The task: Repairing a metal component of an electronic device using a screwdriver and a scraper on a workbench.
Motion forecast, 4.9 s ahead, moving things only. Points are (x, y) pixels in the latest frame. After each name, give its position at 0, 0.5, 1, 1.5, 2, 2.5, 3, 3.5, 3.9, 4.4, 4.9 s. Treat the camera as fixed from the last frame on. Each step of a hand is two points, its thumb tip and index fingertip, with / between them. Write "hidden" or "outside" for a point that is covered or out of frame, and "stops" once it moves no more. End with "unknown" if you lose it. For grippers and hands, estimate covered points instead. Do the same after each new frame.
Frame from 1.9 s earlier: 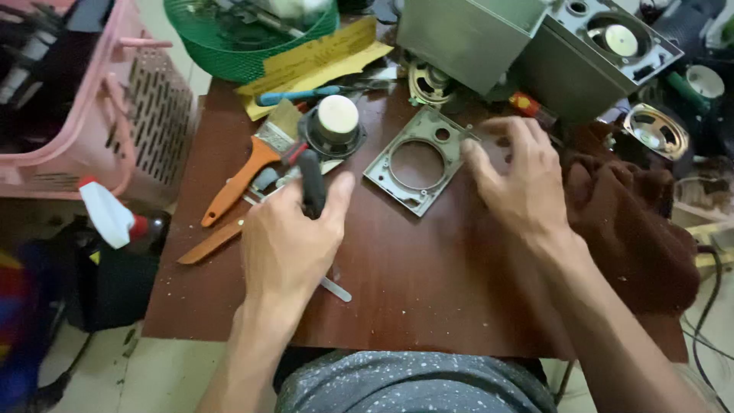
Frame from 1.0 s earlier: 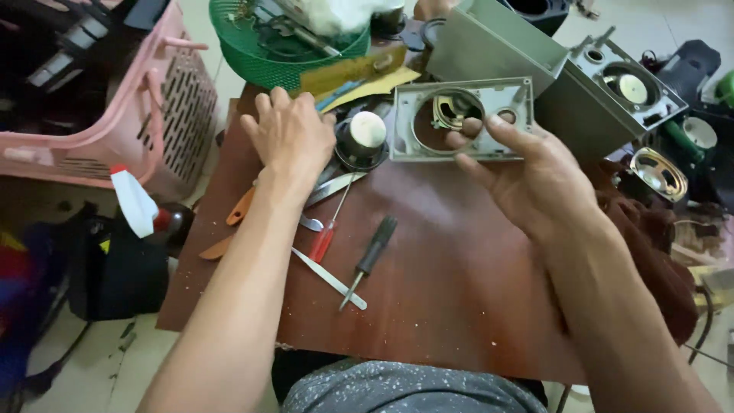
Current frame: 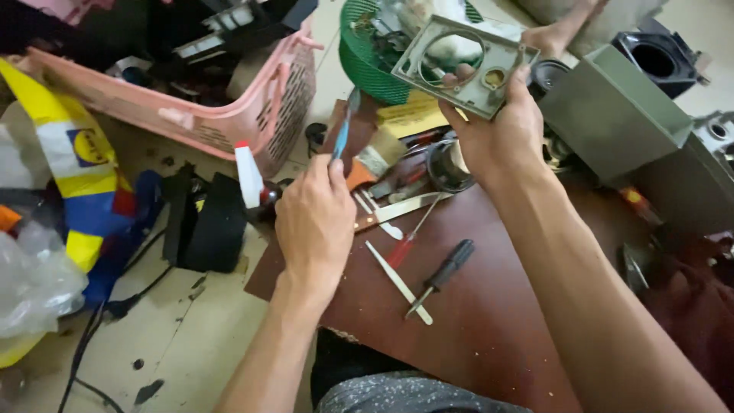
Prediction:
gray speaker faceplate: (464, 67) (378, 34) (385, 60) (371, 86) (429, 64) (553, 183) (562, 228) (547, 229) stops
blue toothbrush: (342, 138) (318, 124) (320, 93) (301, 101) (352, 92) (334, 131) (367, 122) (356, 131) (361, 135) stops
left hand: (335, 163)/(338, 175) (321, 163)/(315, 134) (318, 145)/(315, 113) (303, 135)/(302, 111) (334, 149)/(340, 112) (336, 158)/(334, 135) (348, 147)/(345, 135) (341, 157)/(337, 146) (339, 162)/(332, 152) (429, 234)/(419, 228) (339, 248)/(364, 237)
right hand: (525, 71)/(490, 58) (403, 36)/(396, 38) (436, 53)/(409, 48) (426, 71)/(389, 77) (496, 62)/(460, 61) (643, 188)/(590, 172) (619, 239)/(625, 241) (539, 262)/(568, 240) (509, 268)/(521, 250) (507, 270)/(514, 258) (509, 271)/(508, 264)

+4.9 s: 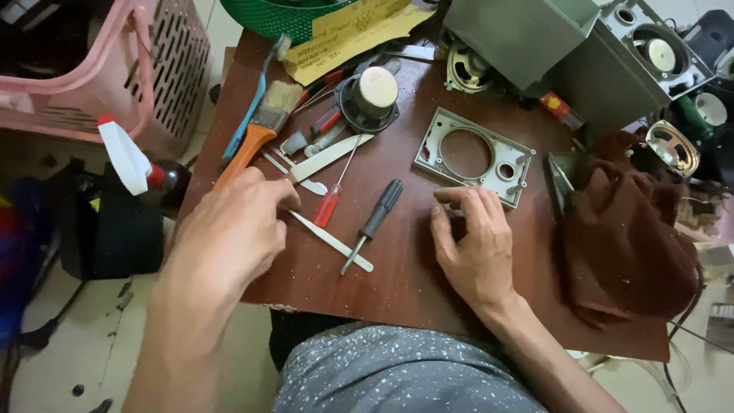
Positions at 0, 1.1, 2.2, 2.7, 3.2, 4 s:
metal tweezers: (331, 241) (398, 193) (263, 141) (264, 138) (418, 145) (415, 148)
left hand: (255, 224)/(287, 207) (405, 204)/(424, 198) (295, 145)/(290, 130) (298, 137)/(299, 132) (438, 154)/(436, 154) (435, 164)/(440, 160)
right hand: (439, 207)/(437, 200) (417, 194)/(418, 174) (451, 204)/(462, 191) (470, 192)/(486, 175) (445, 181)/(478, 144) (446, 195)/(468, 160)

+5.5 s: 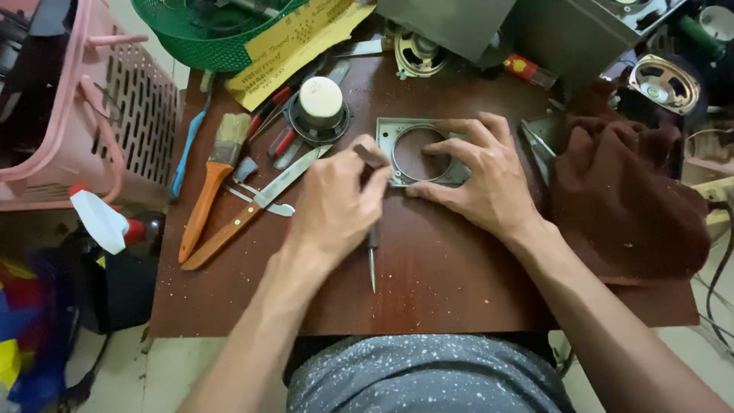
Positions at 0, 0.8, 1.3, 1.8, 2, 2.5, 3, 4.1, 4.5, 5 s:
gray speaker faceplate: (429, 154) (427, 155) (428, 154) (425, 156) (425, 155) (419, 151) stops
metal tweezers: (373, 159) (369, 162) (355, 157) (397, 170) (412, 173) (371, 161) (365, 153) (356, 167) (385, 194) (380, 166)
left hand: (387, 176)/(387, 172) (380, 178)/(384, 176) (374, 169)/(375, 167) (400, 182)/(402, 180) (419, 182)/(415, 183) (393, 172)/(394, 166) (378, 163)/(379, 160) (376, 171)/(376, 170) (384, 188)/(391, 184) (380, 171)/(388, 169)

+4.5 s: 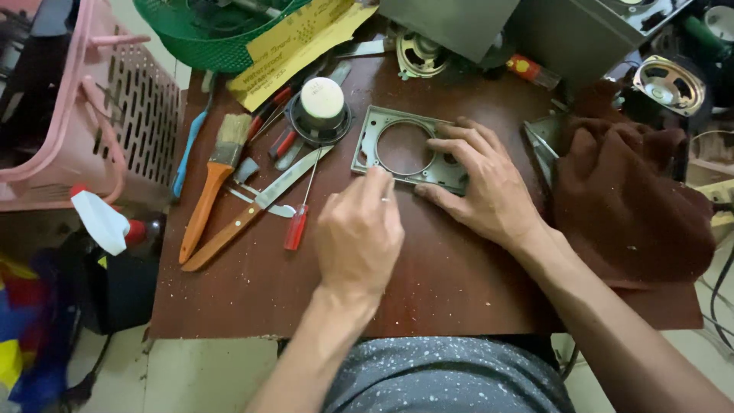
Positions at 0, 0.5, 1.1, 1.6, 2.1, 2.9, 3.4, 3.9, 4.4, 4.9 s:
metal tweezers: (384, 195) (379, 167) (354, 149) (399, 165) (385, 160) (379, 158) (375, 166) (370, 169) (409, 176) (389, 160)
left hand: (383, 189)/(390, 186) (379, 172)/(387, 171) (370, 158)/(367, 158) (413, 171)/(409, 168) (399, 168)/(398, 167) (396, 166)/(394, 162) (393, 165)/(392, 160) (386, 167)/(388, 165) (415, 174)/(418, 173) (399, 169)/(398, 168)

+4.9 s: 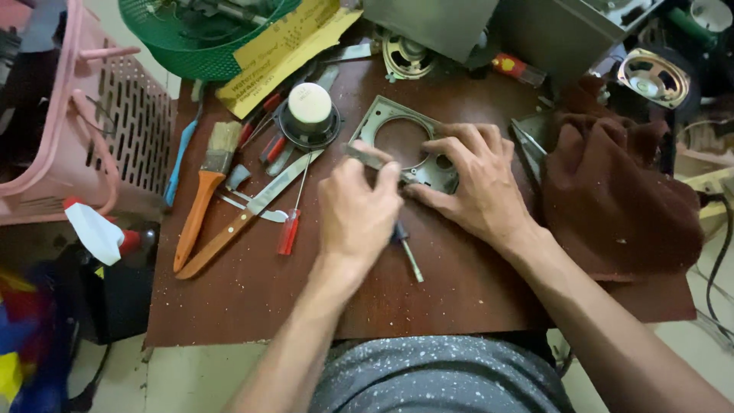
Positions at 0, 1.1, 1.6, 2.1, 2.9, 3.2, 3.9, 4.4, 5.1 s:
metal tweezers: (375, 163) (344, 152) (363, 154) (356, 151) (335, 163) (309, 149) (346, 149) (330, 140) (341, 161)
left hand: (386, 172)/(385, 170) (370, 160)/(371, 159) (381, 169)/(384, 166) (375, 161)/(377, 157) (353, 166)/(359, 160) (334, 155)/(335, 141) (367, 162)/(377, 160) (348, 153)/(352, 149) (365, 169)/(371, 158)

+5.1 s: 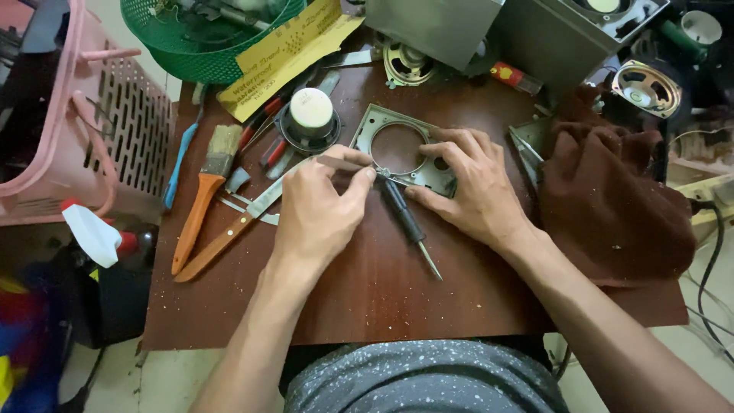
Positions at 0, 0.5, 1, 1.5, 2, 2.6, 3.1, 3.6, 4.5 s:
gray speaker faceplate: (405, 153) (406, 150) (395, 155) (394, 154) (389, 148) stops
metal tweezers: (345, 164) (334, 165) (384, 171) (392, 171) (399, 169) (394, 175) (357, 152) (366, 159) (409, 173)
left hand: (368, 172)/(374, 162) (355, 159)/(358, 156) (397, 183)/(397, 179) (401, 187)/(405, 180) (407, 187)/(409, 181) (409, 193)/(410, 188) (380, 163)/(382, 158) (389, 174)/(395, 167) (400, 184)/(408, 184)
right hand: (411, 192)/(421, 151) (410, 199)/(421, 151) (415, 205)/(425, 145) (415, 203)/(425, 147) (412, 216)/(425, 147) (416, 210)/(423, 144) (414, 207)/(421, 143) (416, 206)/(421, 143) (418, 209)/(425, 126)

